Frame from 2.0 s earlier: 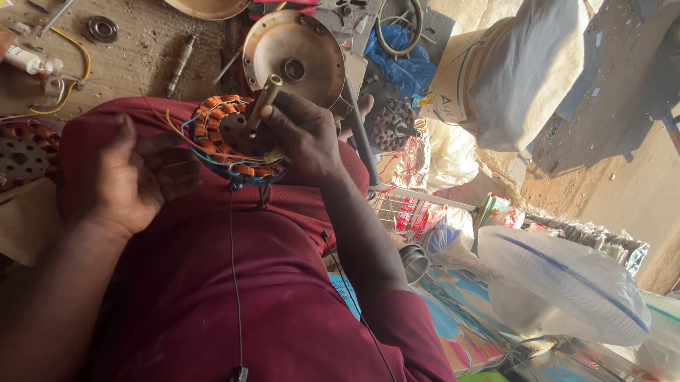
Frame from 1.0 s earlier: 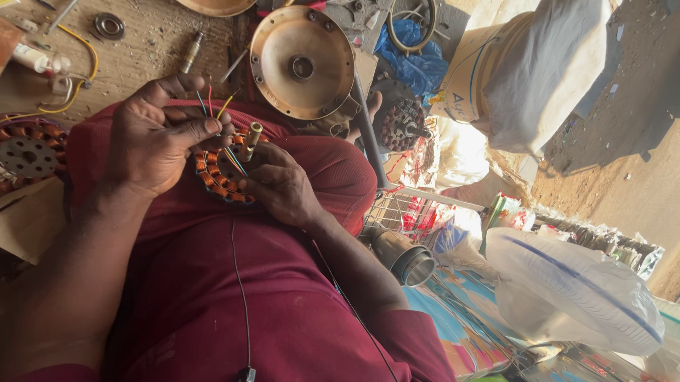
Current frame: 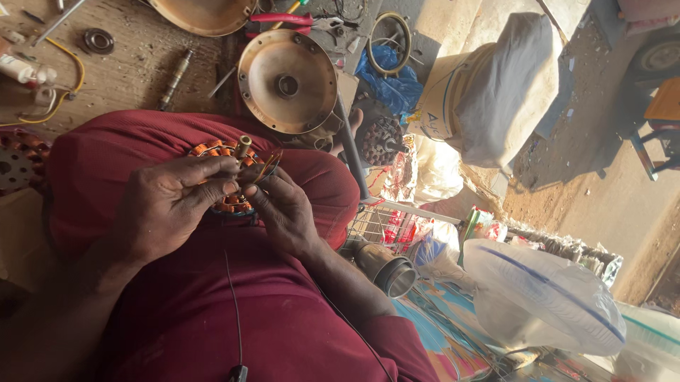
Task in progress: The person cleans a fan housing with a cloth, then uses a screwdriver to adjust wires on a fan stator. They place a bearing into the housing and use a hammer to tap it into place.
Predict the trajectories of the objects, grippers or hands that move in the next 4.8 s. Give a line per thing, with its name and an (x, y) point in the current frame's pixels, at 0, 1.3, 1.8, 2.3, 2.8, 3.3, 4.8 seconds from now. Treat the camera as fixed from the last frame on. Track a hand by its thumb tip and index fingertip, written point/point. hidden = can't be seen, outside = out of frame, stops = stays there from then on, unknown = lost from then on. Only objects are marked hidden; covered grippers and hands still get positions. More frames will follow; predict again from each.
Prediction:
copper-wound fan stator with shaft and wires: (228, 178) (235, 180) (236, 179) (237, 180) (240, 180) (247, 182) (253, 192)
left hand: (228, 183)/(235, 162) (255, 177)/(264, 164) (251, 178)/(263, 167) (252, 179)/(262, 170) (257, 184)/(266, 182) (273, 199)/(269, 205) (274, 202)/(282, 208)
right hand: (250, 192)/(240, 179) (274, 184)/(266, 185) (280, 191)/(272, 190) (279, 194)/(274, 193) (271, 197)/(271, 193) (286, 202)/(285, 189) (280, 205)/(276, 188)

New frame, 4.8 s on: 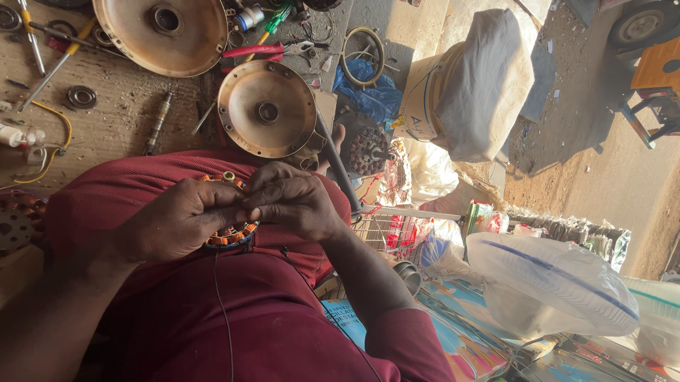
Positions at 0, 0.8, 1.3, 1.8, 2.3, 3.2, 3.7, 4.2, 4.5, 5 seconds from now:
copper-wound fan stator with shaft and wires: (226, 213) (217, 206) (214, 201) (195, 201) (207, 205) (218, 200) (218, 199) stops
left hand: (250, 219)/(260, 224) (246, 218)/(246, 219) (252, 235)/(260, 230) (256, 239)/(260, 245) (248, 231)/(249, 227) (210, 192)/(210, 184) (210, 180)/(207, 164) (220, 176)/(221, 161) (202, 168)/(206, 159) (214, 172)/(219, 163)
right hand: (254, 221)/(247, 205) (246, 225)/(262, 216) (257, 240)/(257, 222) (260, 245)/(251, 218) (250, 242)/(257, 229) (229, 209)/(232, 193) (244, 220)/(250, 220) (235, 215)/(243, 212) (229, 209)/(237, 209) (223, 200)/(227, 202)

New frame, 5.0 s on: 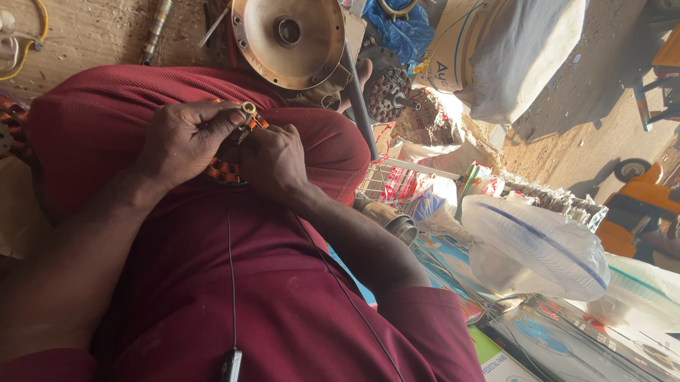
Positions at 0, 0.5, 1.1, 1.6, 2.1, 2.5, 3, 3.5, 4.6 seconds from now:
copper-wound fan stator with shaft and wires: (231, 146) (232, 149) (228, 148) (226, 150) (232, 151) (236, 158) (226, 148) (235, 157) (207, 112)
smaller bronze fan housing cover: (288, 31) (288, 31) (288, 31) (288, 31) (288, 31) (288, 31) (288, 31) (285, 42) outside
left hand: (238, 117)/(243, 106) (238, 118)/(242, 115) (239, 120)/(237, 122) (237, 121)/(240, 121) (235, 138)/(241, 120) (246, 133)/(244, 115) (245, 141)/(245, 121) (237, 127)/(238, 129) (191, 76)/(194, 77)
right hand: (240, 148)/(244, 151) (250, 156)/(260, 140) (231, 148)/(242, 139) (229, 147)/(234, 146) (245, 156)/(252, 152) (238, 160)/(250, 152) (231, 157)/(238, 154) (312, 74)/(343, 62) outside

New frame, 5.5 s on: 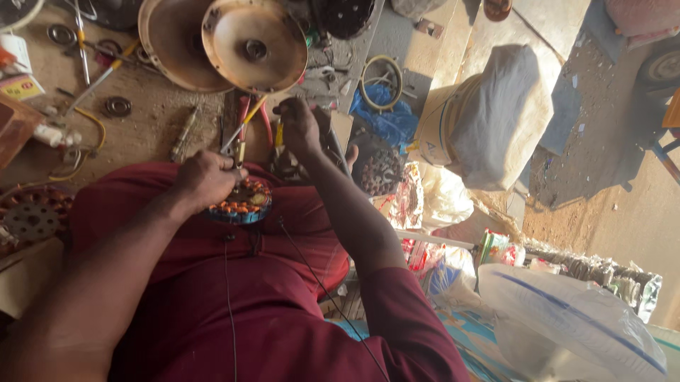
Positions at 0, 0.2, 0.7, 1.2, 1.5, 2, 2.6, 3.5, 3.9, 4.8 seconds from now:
copper-wound fan stator with shaft and wires: (239, 198) (237, 204) (233, 206) (229, 208) (229, 209) (230, 209) (235, 213) (229, 214) stops
short yellow-handled screwdriver: (279, 132) (317, 125) (259, 201) (250, 196) (248, 196) (248, 196) (301, 137) (270, 143) stops
left hand: (245, 172)/(236, 169) (243, 172)/(240, 172) (239, 176)/(233, 180) (236, 177)/(233, 177) (237, 177)/(231, 181) (234, 175)/(230, 180) (242, 182)/(232, 190) (228, 191)/(232, 190) (228, 190)/(236, 189) (230, 195)/(234, 196)
right hand: (284, 105)/(282, 101) (351, 95)/(346, 87) (264, 204)/(264, 187) (257, 206)/(254, 187) (255, 206)/(250, 186) (258, 205)/(256, 187) (304, 147)/(312, 140) (226, 209)/(236, 208) (232, 208)/(251, 210) (222, 215)/(232, 211)

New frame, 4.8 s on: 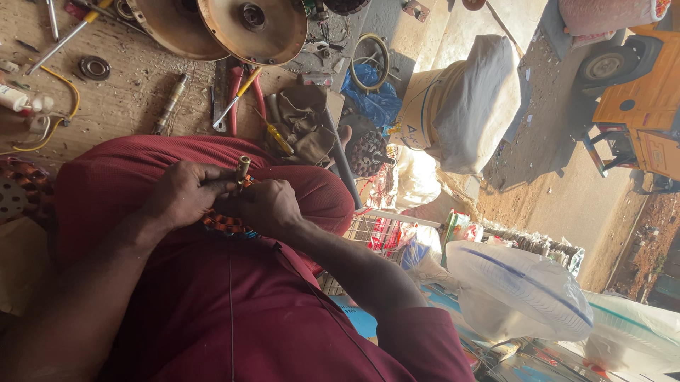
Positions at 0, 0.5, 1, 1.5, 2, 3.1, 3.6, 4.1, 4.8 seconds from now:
left hand: (232, 184)/(235, 185) (254, 170)/(252, 155) (250, 136)/(251, 141) (253, 124)/(255, 127) (235, 108)/(241, 117) (240, 107)/(240, 117) (252, 141)/(251, 139) (250, 130)/(252, 139) (250, 142)/(253, 144)
right hand: (226, 205)/(234, 201) (224, 214)/(243, 208) (232, 203)/(238, 195) (234, 207)/(238, 194) (243, 209)/(244, 201) (244, 212)/(246, 200) (245, 209)/(249, 202) (235, 203)/(243, 198) (238, 186)/(237, 179)

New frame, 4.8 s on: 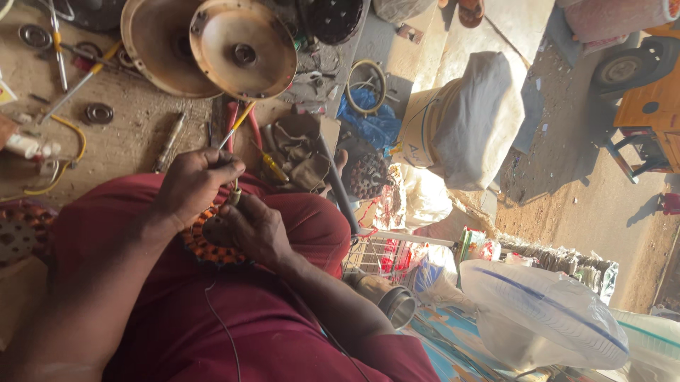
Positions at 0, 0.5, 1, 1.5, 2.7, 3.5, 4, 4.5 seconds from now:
copper-wound fan stator with shaft and wires: (219, 231) (225, 242) (229, 240) (232, 227) (240, 251) (228, 237) (225, 234) (242, 178)
steel ball bearing: (99, 112) (99, 112) (99, 112) (99, 112) (99, 112) (99, 112) (99, 112) (82, 100)
left hand: (236, 165)/(240, 167) (230, 180)/(238, 176) (235, 169)/(241, 171) (223, 159)/(231, 169) (244, 187)/(247, 198) (230, 164)/(233, 170) (216, 157)/(218, 164) (69, 118)/(68, 109)
right hand: (225, 208)/(226, 202) (233, 214)/(232, 204) (242, 185)/(238, 187) (244, 182)/(244, 179) (264, 184)/(260, 181) (228, 216)/(232, 200) (226, 204)/(228, 195) (272, 149)/(263, 153)

